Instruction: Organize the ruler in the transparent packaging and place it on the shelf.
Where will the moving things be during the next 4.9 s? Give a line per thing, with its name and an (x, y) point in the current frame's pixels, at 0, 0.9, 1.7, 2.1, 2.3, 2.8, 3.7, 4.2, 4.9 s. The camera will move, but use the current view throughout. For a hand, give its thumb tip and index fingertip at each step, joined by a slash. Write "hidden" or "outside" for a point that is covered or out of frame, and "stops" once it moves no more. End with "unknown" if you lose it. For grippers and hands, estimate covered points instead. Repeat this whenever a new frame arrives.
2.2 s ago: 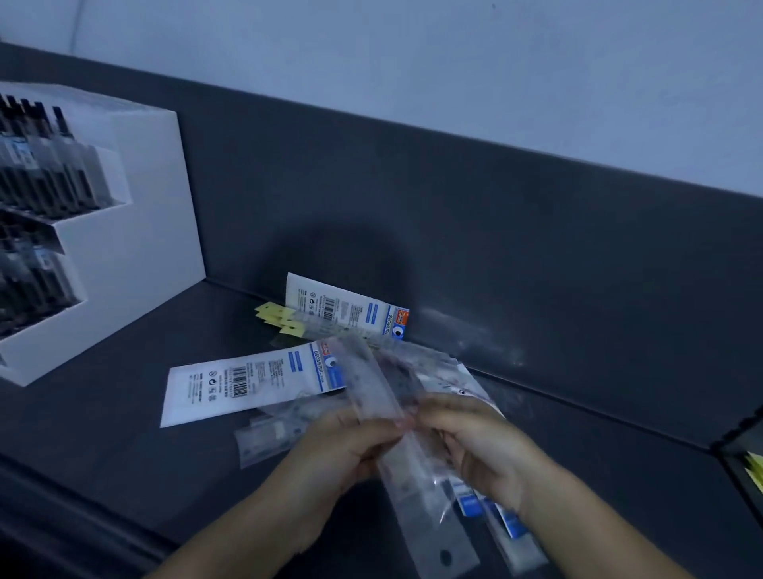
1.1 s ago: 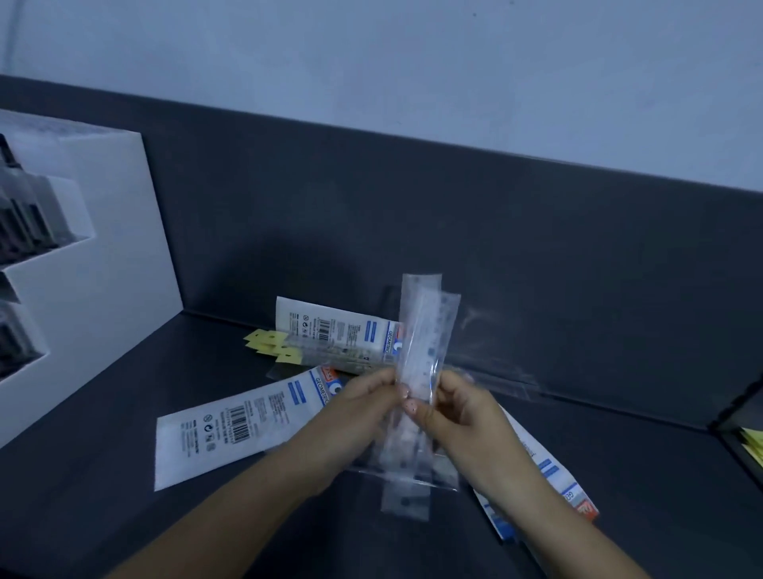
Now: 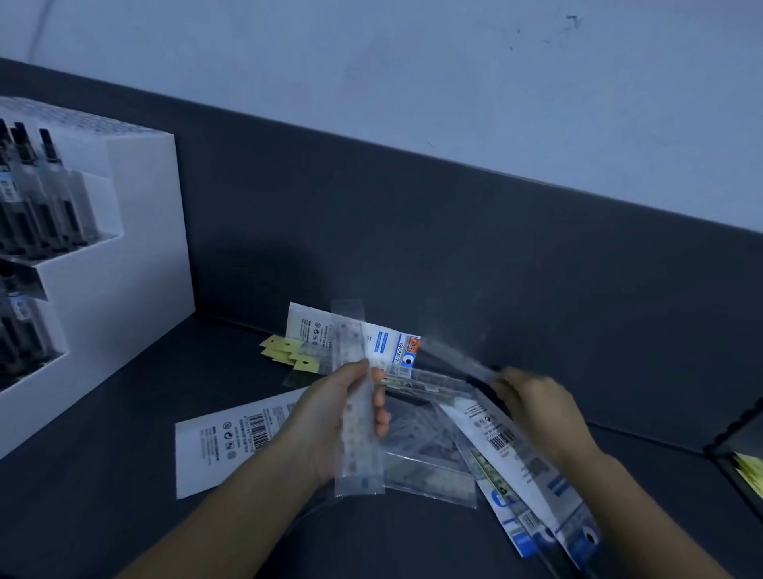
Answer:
bundle of clear packaged rulers: (355, 404) (376, 396) (368, 399) (325, 386) (321, 388) (336, 394) (395, 433) (351, 423) (347, 421)
ruler in clear sleeve: hidden hidden hidden hidden (399, 459) (456, 427) hidden hidden hidden
left hand: (376, 362)/(392, 381) (407, 388)/(419, 383) (412, 363)/(404, 387) (357, 345)/(357, 366) (351, 349)/(343, 361) (369, 366)/(362, 374) (422, 446)/(443, 428) (376, 392)/(379, 389) (375, 375)/(375, 394)
right hand: (499, 379)/(503, 393) (447, 391)/(414, 345) (397, 411)/(397, 438) (403, 470)/(374, 439) (386, 481)/(390, 459) (462, 414)/(438, 393) (443, 376)/(453, 345) (403, 437)/(409, 394) (484, 372)/(487, 354)

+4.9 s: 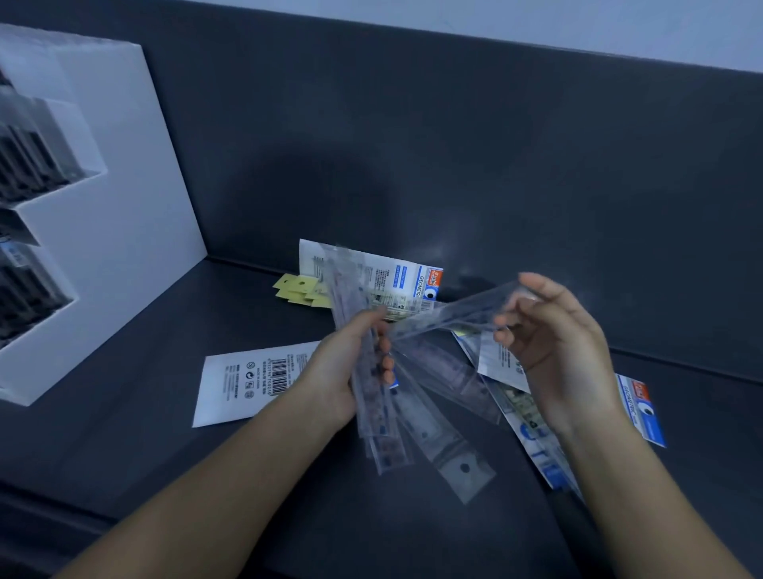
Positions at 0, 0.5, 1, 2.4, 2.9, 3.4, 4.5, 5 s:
bundle of clear packaged rulers: (364, 358) (376, 357) (373, 348) (317, 323) (349, 304) (375, 308) (325, 332) (338, 323)
ruler in clear sleeve: (459, 313) (493, 311) (467, 250) hidden hidden hidden hidden hidden
ruler in clear sleeve: (435, 436) (435, 436) (435, 436) (424, 369) (485, 336) (406, 308) hidden hidden
left hand: (392, 310)/(392, 330) (442, 327)/(428, 323) (431, 329)/(419, 326) (340, 282)/(343, 292) (397, 277)/(384, 301) (444, 322)/(440, 327) (358, 311)/(347, 309) (369, 287)/(364, 289)
right hand: (514, 302)/(518, 281) (560, 293)/(571, 272) (461, 314)/(453, 279) (403, 409)/(436, 393) (514, 322)/(520, 315) (427, 228)/(368, 221) (436, 342)/(440, 341) (394, 378)/(413, 400)

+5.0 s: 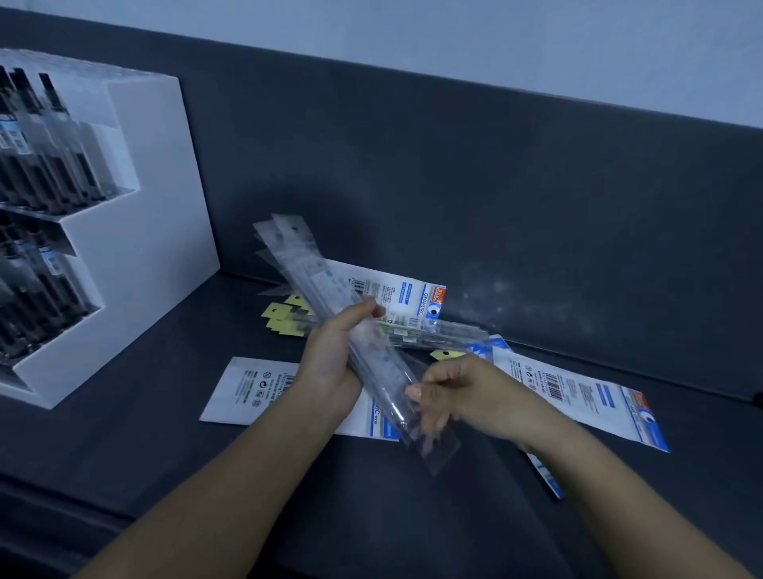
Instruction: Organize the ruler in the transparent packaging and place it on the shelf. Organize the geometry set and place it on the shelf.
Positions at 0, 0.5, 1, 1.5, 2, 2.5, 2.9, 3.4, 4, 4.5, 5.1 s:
bundle of clear packaged rulers: (352, 334) (351, 330) (357, 317) (355, 309) (366, 302) (406, 405) (416, 402) (694, 428) outside outside outside
ruler in clear sleeve: hidden (422, 373) (380, 323) hidden hidden hidden hidden hidden hidden hidden hidden
left hand: (380, 301)/(376, 303) (393, 303)/(375, 313) (408, 297)/(408, 294) (407, 307)/(396, 299) (422, 303)/(402, 281) (402, 439)/(414, 377) (388, 376)/(403, 362) (718, 407)/(670, 433) outside outside outside
right hand: (403, 388)/(422, 408) (442, 396)/(463, 390) (386, 349)/(405, 360) (368, 402)/(384, 350) (407, 369)/(420, 341) (435, 420)/(440, 382) (435, 425)/(460, 405) (689, 418)/(666, 455) outside outside outside

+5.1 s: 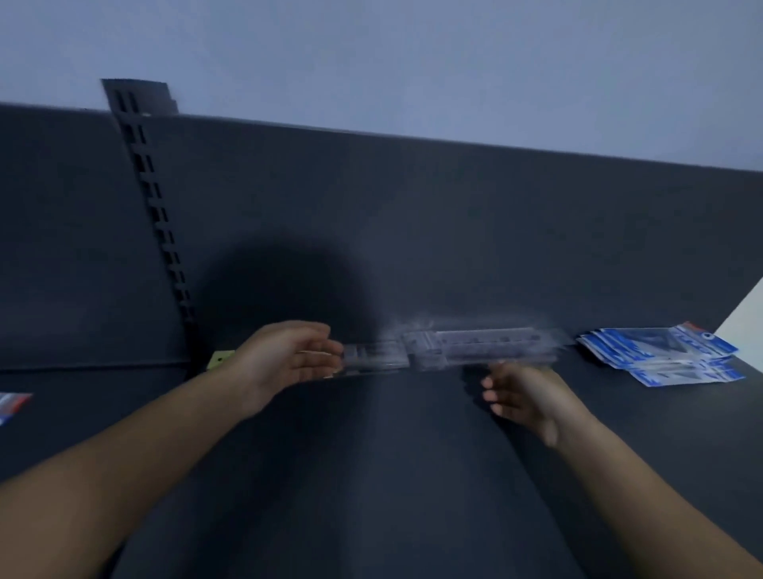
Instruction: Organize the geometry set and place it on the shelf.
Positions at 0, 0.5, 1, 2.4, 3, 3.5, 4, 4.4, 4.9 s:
blue and white geometry set pack: (10, 406) (10, 406) (10, 406) outside outside outside outside outside outside
left hand: (326, 336)/(334, 332) outside outside outside outside outside outside outside outside
right hand: (491, 375)/(484, 368) outside outside outside outside outside outside outside outside

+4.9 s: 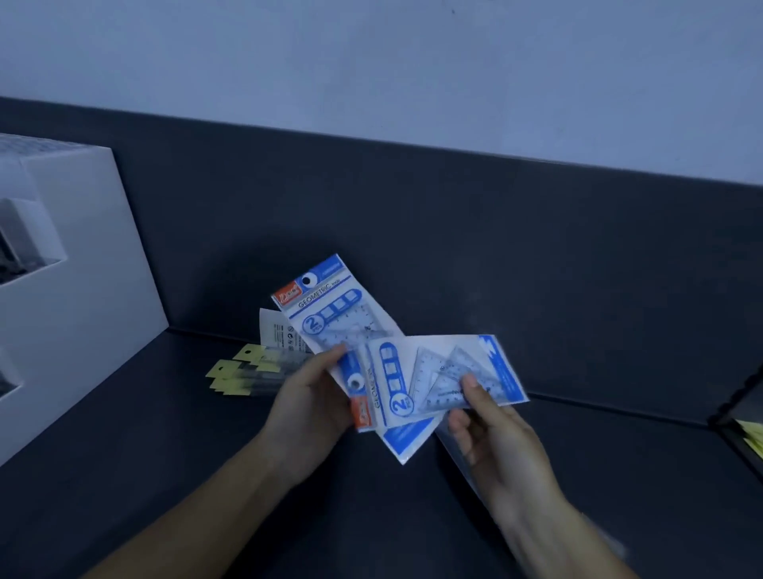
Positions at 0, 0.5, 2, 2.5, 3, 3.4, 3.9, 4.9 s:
blue and white geometry set pack: (352, 334) (343, 303) (328, 376) (346, 410) hidden hidden hidden hidden
blue and white geometry set pack: (435, 380) (396, 369) (323, 361) (346, 389) hidden hidden hidden hidden
blue and white geometry set pack: (511, 501) (511, 501) (473, 465) (474, 388) (311, 421) (204, 419) (235, 414) hidden
blue and white geometry set pack: (280, 332) (280, 332) (280, 332) (280, 332) (280, 332) (283, 343) (311, 318) (532, 373)
left hand: (353, 349)/(373, 335) (407, 393)/(400, 347) (324, 343)/(329, 330) (345, 372)/(353, 367) (327, 391)/(343, 388) (217, 412)/(229, 398) (233, 383)/(257, 379) (493, 382)/(504, 339)
right hand: (458, 379)/(456, 374) (420, 381)/(407, 365) (469, 424)/(479, 431) (490, 336)/(472, 346) (335, 340)/(310, 327) (343, 337)/(339, 322) (400, 287)/(382, 292) (520, 355)/(494, 346)

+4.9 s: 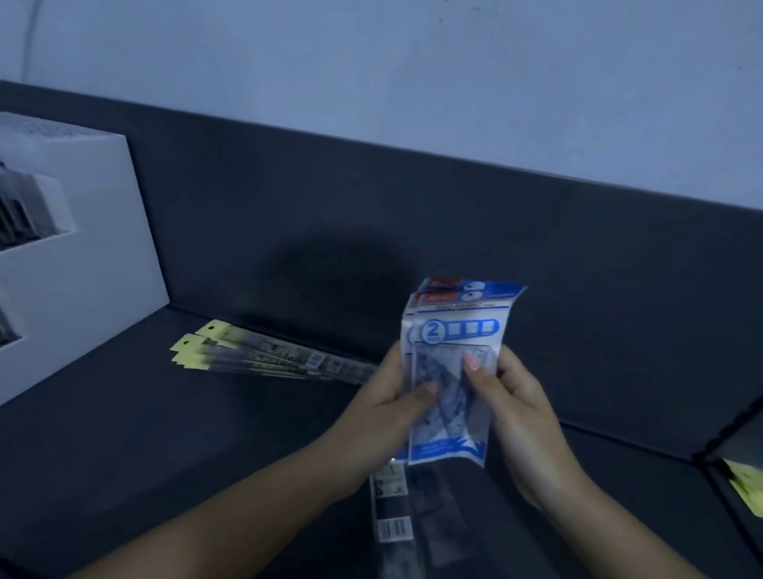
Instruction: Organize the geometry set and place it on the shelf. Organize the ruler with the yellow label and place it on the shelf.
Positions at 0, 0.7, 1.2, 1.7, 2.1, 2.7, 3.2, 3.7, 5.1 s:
blue and white geometry set pack: (453, 370) outside outside hidden hidden outside outside hidden hidden
packaged ruler with yellow label: (392, 501) (392, 501) (392, 501) (392, 501) (392, 501) (392, 501) (392, 501) (392, 501) (350, 505)
left hand: (437, 380)/(452, 339) outside/(740, 551) outside unknown
right hand: (467, 357)/(447, 346) outside/(717, 499) outside unknown

